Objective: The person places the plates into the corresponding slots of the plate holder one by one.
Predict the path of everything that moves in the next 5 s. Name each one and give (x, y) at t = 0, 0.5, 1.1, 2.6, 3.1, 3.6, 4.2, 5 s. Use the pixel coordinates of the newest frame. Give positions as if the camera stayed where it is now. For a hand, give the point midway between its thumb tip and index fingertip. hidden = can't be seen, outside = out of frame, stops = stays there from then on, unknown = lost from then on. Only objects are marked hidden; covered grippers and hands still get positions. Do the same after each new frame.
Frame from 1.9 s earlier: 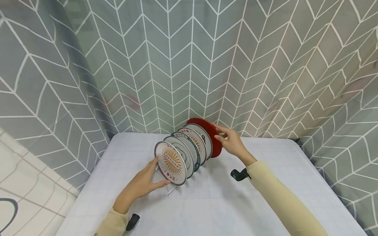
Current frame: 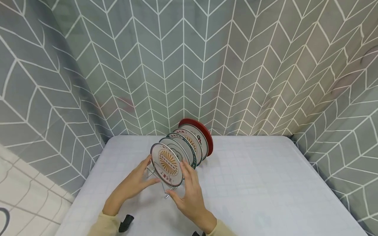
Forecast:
red plate: (198, 133) (198, 133) (199, 133) (194, 128) (193, 127) (189, 127) stops
wire rack with patterned plates: (178, 155) (178, 154) (179, 154) (185, 159) (187, 159) (190, 160) stops
left hand: (153, 168) (154, 169) (156, 171) (174, 181) (181, 185) (190, 192) (191, 191) (186, 189)
right hand: (171, 178) (166, 177) (164, 173) (197, 177) (205, 176) (214, 175) (216, 173) (212, 174)

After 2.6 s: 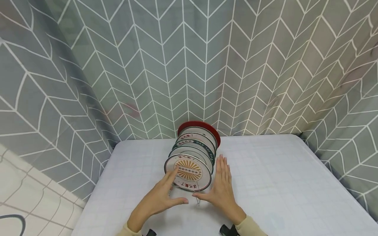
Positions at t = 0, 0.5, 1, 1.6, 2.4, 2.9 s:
left hand: (181, 184) (189, 188) (198, 195) (199, 194) (194, 192) (195, 193)
right hand: (205, 179) (213, 179) (222, 177) (223, 175) (220, 176) (218, 179)

